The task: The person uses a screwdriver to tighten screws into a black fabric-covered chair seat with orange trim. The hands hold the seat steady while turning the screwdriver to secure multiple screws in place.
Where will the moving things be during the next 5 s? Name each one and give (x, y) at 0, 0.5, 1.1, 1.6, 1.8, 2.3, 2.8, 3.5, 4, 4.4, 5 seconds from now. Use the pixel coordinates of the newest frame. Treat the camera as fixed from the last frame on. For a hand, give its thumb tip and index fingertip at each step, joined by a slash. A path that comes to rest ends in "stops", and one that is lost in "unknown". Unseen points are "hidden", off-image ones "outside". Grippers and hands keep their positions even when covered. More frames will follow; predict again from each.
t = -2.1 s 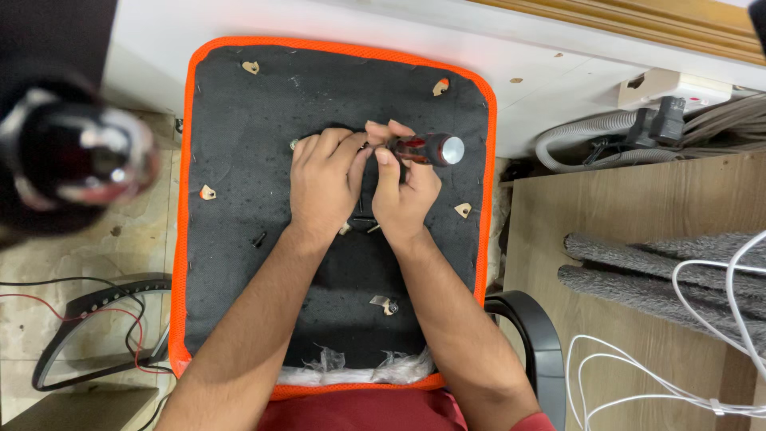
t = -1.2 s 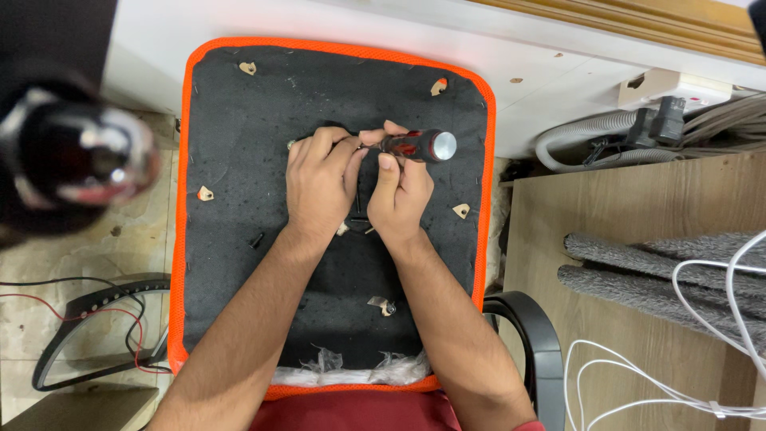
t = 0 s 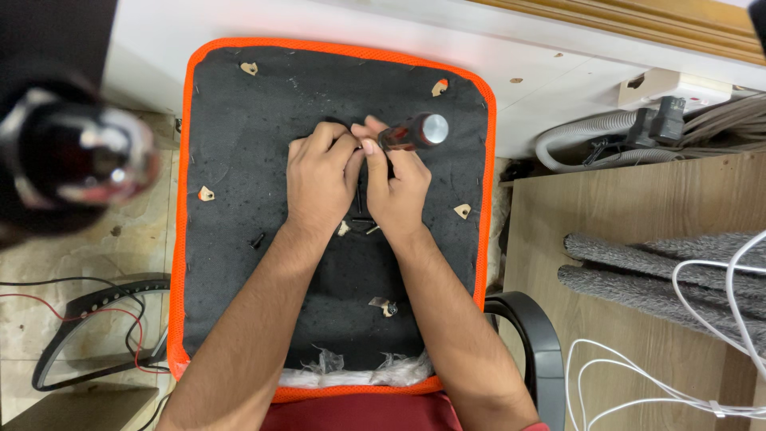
red and black screwdriver: (407, 135) (425, 161) (423, 144) (410, 156) (406, 155) (412, 192) (431, 165) (405, 166) (420, 172) (412, 172) (408, 165)
left hand: (363, 147)/(358, 140) (367, 150)/(359, 145) (375, 169)/(365, 137) (370, 167)/(365, 137) (368, 167)/(363, 139) (366, 168)/(362, 144) (369, 166)/(366, 142) (364, 157)/(362, 151) stops
right hand: (369, 139)/(361, 126) (377, 147)/(406, 104) (387, 149)/(394, 133) (380, 156)/(374, 139) (371, 157)/(381, 140) (381, 179)/(388, 141) (397, 159)/(409, 117) (375, 160)/(369, 139) (386, 170)/(400, 131) (374, 165)/(392, 145) (386, 167)/(382, 145)

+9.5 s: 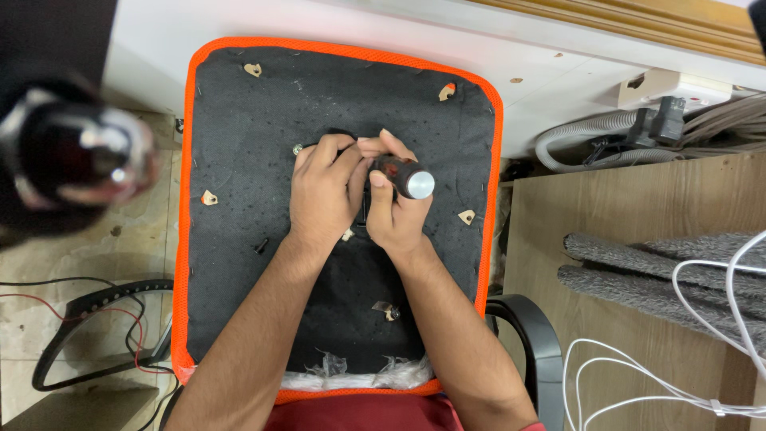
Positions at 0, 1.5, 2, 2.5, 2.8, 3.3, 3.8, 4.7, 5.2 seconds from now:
red and black screwdriver: (401, 175) (409, 159) (423, 154) (412, 155) (415, 147) (402, 148) (396, 146) (416, 131) (431, 162)
right hand: (374, 171)/(381, 137) (378, 155)/(380, 142) (392, 161)/(398, 125) (386, 156)/(382, 138) (388, 151)/(386, 131) (379, 152)/(377, 136) (376, 152)/(370, 134) (395, 107)/(394, 133) (515, 150)/(449, 151)

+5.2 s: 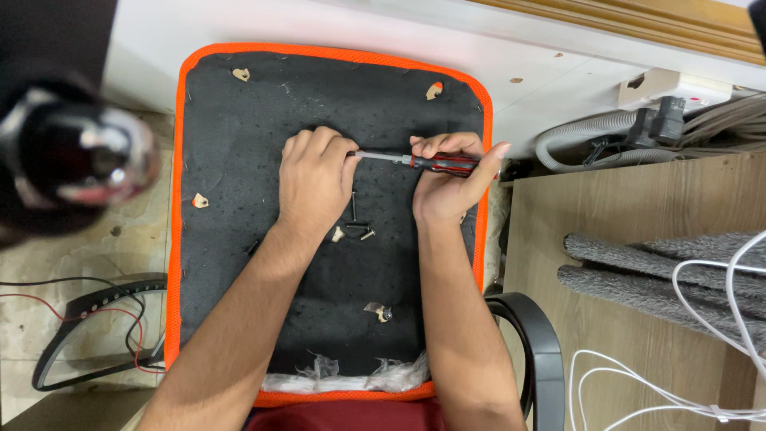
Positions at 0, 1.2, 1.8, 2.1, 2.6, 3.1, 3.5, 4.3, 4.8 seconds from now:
red and black screwdriver: (429, 163) (424, 162) (410, 174) (409, 175) (414, 177) (410, 172) (415, 177) (402, 184) (407, 204)
left hand: (360, 157)/(354, 149) (353, 158)/(348, 156) (352, 167)/(346, 163) (354, 167)/(347, 165) (358, 168)/(353, 163) (353, 169)/(351, 164) (357, 168)/(352, 161) (357, 166)/(357, 154) (353, 169)/(357, 153)
right hand: (512, 150)/(446, 152) (435, 167)/(407, 150) (400, 188)/(381, 164) (403, 191)/(383, 170) (419, 197)/(390, 172) (404, 176)/(385, 181) (408, 179)/(392, 181) (366, 202)/(388, 192) (402, 167)/(388, 191)

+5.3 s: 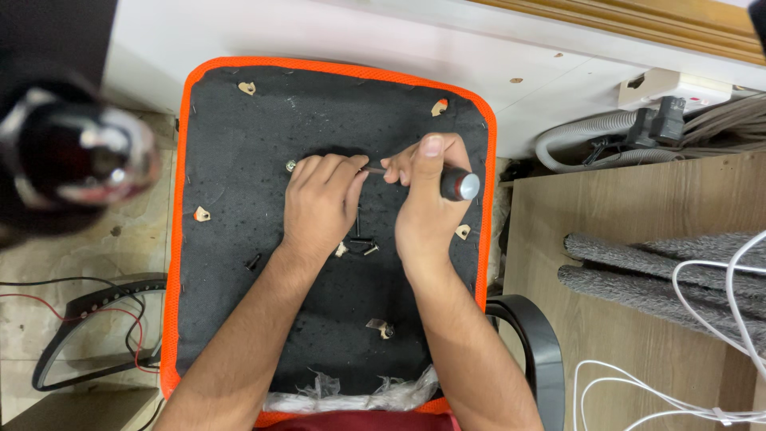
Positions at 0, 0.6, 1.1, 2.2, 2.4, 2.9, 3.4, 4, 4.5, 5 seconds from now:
red and black screwdriver: (436, 180) (412, 194) (413, 189) (409, 176) (408, 176) (398, 194) (415, 186) (412, 201) (394, 195) (418, 188)
right hand: (432, 139)/(413, 164) (386, 194)/(386, 205) (392, 185)/(381, 191) (399, 132)/(381, 143) (403, 127)/(384, 137) (361, 176)/(359, 192) (386, 181)/(371, 181) (427, 180)/(403, 178) (360, 188)/(367, 193) (434, 168)/(410, 187)

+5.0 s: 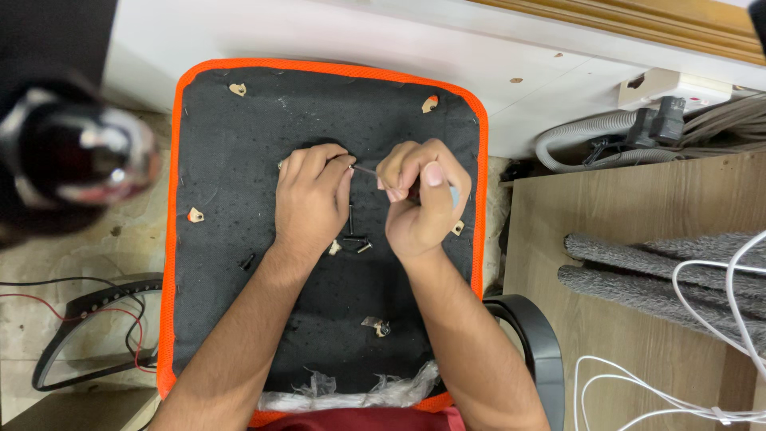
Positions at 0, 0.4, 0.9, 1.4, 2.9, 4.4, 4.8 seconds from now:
red and black screwdriver: (415, 187) (416, 175) (412, 201) (408, 191) (405, 182) (401, 181) (408, 172)
right hand: (431, 167)/(407, 185) (431, 151)/(415, 166) (448, 189)/(419, 205) (462, 174)/(433, 174) (441, 163)/(426, 161) (432, 198)/(412, 162) (495, 178)/(406, 175)

